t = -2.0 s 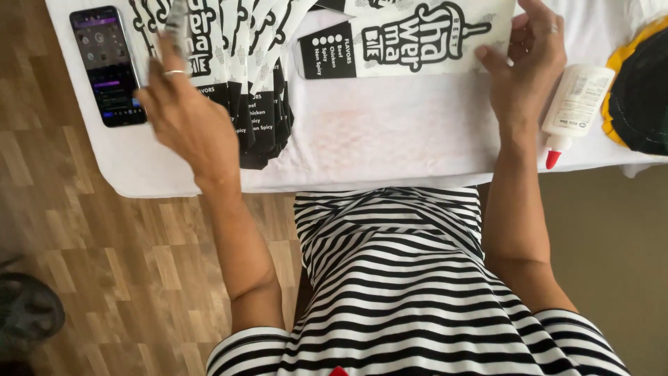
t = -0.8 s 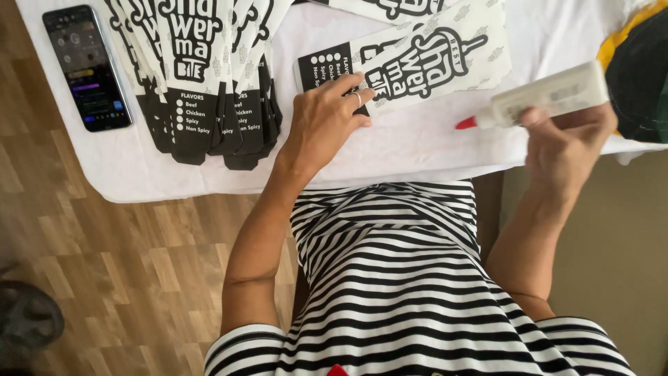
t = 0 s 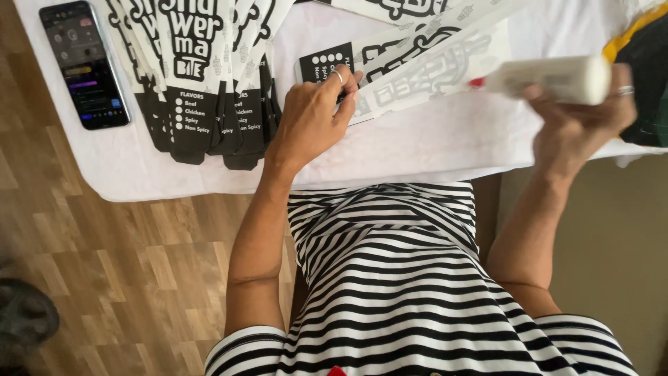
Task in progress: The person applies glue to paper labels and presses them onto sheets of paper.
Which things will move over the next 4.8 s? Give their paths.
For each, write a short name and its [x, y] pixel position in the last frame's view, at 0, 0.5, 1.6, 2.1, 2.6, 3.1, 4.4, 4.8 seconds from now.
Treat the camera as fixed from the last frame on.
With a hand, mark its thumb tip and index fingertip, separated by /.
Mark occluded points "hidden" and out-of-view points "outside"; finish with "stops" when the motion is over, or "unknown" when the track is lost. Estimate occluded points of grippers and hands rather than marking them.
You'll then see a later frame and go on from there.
white glue bottle with red tip: [548, 80] [595, 73] [497, 82] [583, 93] [583, 93] [583, 93] [445, 89] [548, 76]
printed shawarma paper wrapper: [417, 67] [417, 71] [417, 71] [418, 69] [416, 71] [111, 26] [188, 64] [188, 64]
printed shawarma paper wrapper: [376, 49] [376, 49] [376, 49] [376, 49] [376, 49] [376, 49] [406, 66] [405, 71]
left hand: [349, 94]/[345, 95] [350, 93]/[344, 98] [372, 135]/[374, 92] [381, 131]/[384, 110] [377, 113]/[359, 72] [100, 78]/[78, 52] [353, 77]/[348, 75] [351, 76]/[347, 76]
right hand: [522, 87]/[576, 88] [577, 80]/[630, 66] [494, 86]/[513, 81] [427, 133]/[436, 79] [477, 102]/[524, 58] [477, 101]/[514, 58] [431, 102]/[464, 93] [532, 82]/[622, 67]

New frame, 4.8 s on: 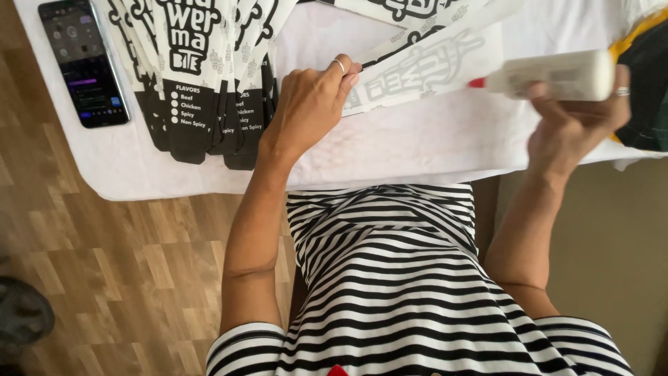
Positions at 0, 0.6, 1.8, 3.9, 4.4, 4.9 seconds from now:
white glue bottle with red tip: [550, 77] [543, 74] [580, 86] [595, 84] [567, 104] [623, 105]
printed shawarma paper wrapper: [407, 71] [406, 68] [409, 69] [202, 36] stops
printed shawarma paper wrapper: hidden hidden hidden [435, 40] [424, 76] [423, 74]
left hand: [353, 75]/[349, 75] [351, 69]/[341, 78] [366, 135]/[380, 100] [384, 89]/[389, 48] [388, 122]/[380, 97] [381, 114]/[383, 99]
right hand: [534, 83]/[624, 69] [527, 82]/[576, 73] [550, 79]/[565, 60] unknown

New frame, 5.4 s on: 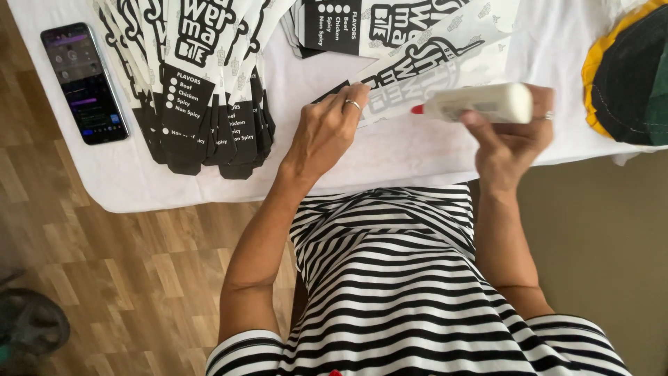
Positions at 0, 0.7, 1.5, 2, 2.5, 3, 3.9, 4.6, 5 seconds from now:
white glue bottle with red tip: [480, 103] [609, 86] [407, 108] [511, 86] [438, 135] [562, 98] [584, 80] [584, 80] [587, 75]
printed shawarma paper wrapper: [415, 75] [422, 81] [409, 72] [405, 81] [409, 76] [408, 80] [413, 79] [159, 47] [192, 71]
left hand: [350, 98]/[361, 91] [355, 92]/[353, 102] [347, 76]/[341, 86] [362, 130]/[375, 98] [373, 135]/[379, 117] [370, 136]/[381, 118] [395, 98]/[358, 67] [183, 71]/[158, 57] [363, 115]/[359, 87]
right hand: [466, 115]/[511, 96] [598, 85]/[653, 77] [402, 118]/[435, 99] [501, 84]/[517, 77] [459, 116]/[441, 93] [565, 76]/[581, 95] [494, 104]/[520, 66] [445, 110]/[441, 82] [564, 92]/[622, 70]

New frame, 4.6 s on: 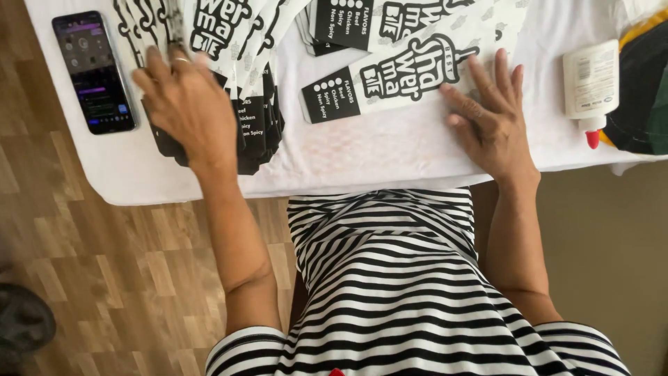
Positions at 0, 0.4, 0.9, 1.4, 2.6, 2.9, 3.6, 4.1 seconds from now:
white glue bottle with red tip: [592, 87] [593, 84] [563, 93] [513, 88] [370, 102] [460, 84] [577, 98] [577, 98]
printed shawarma paper wrapper: [175, 37] [206, 63] stops
left hand: [196, 63]/[171, 47] [372, 115]/[371, 86] [367, 107]/[370, 97] [363, 83]/[356, 85] [358, 71]/[353, 77] [367, 89]/[358, 85] [382, 125]/[387, 99] [375, 93]/[358, 82]
right hand: [454, 112]/[452, 85] [569, 101]/[627, 81] [549, 105]/[596, 93] [496, 96]/[539, 87] [362, 115]/[387, 100] [449, 95]/[480, 77] [399, 146]/[424, 91] [482, 88]/[511, 43]

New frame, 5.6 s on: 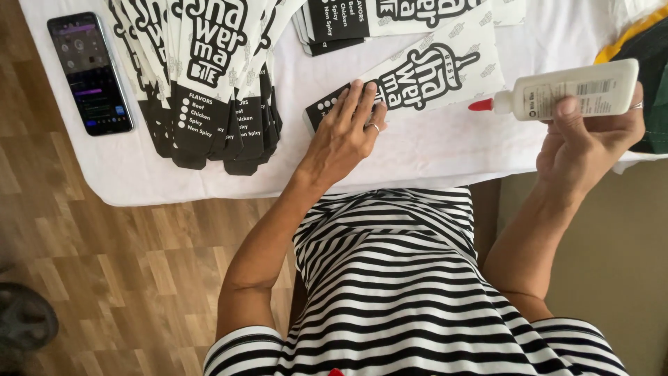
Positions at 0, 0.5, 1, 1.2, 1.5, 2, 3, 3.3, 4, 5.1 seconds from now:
white glue bottle with red tip: [569, 92] [461, 103] [596, 85] [579, 83] [455, 101] [399, 104] [570, 102] stops
printed shawarma paper wrapper: [409, 84] [413, 83] [411, 85] [412, 84] [408, 82] [401, 74] [408, 84] [409, 82] [258, 30] [206, 66]
left hand: [384, 122]/[379, 108] [366, 94]/[363, 96] [364, 90]/[359, 94] [362, 87]/[359, 93] [359, 83]/[351, 89] [371, 92]/[365, 90] [381, 117]/[352, 81] [376, 120]/[355, 105] [188, 82]/[166, 57] [387, 116]/[387, 97]
right hand: [563, 100]/[607, 85] [454, 113]/[487, 99] [590, 90]/[640, 69] [570, 91]/[611, 102] [447, 113]/[476, 102] [404, 116]/[417, 112] [468, 111]/[517, 67] [486, 12]/outside [390, 25]/outside [563, 103]/[596, 103]

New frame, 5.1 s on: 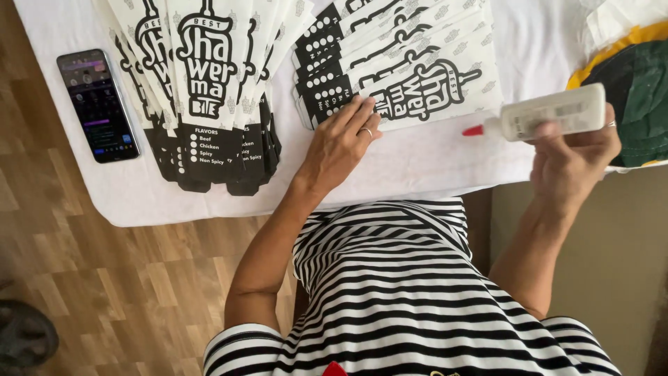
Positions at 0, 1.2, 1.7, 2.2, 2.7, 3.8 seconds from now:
white glue bottle with red tip: [546, 115] [584, 107] [517, 105] [367, 122] [557, 105] [559, 113]
left hand: [378, 132]/[378, 115] [365, 108]/[362, 111] [364, 101]/[360, 107] [360, 94]/[355, 98] [373, 129]/[375, 125] [381, 142]/[379, 131]
right hand: [541, 120]/[571, 119] [576, 109]/[617, 125] [506, 108]/[547, 116] [366, 127]/[386, 117] [565, 96]/[594, 71] [409, 142]/[407, 110]

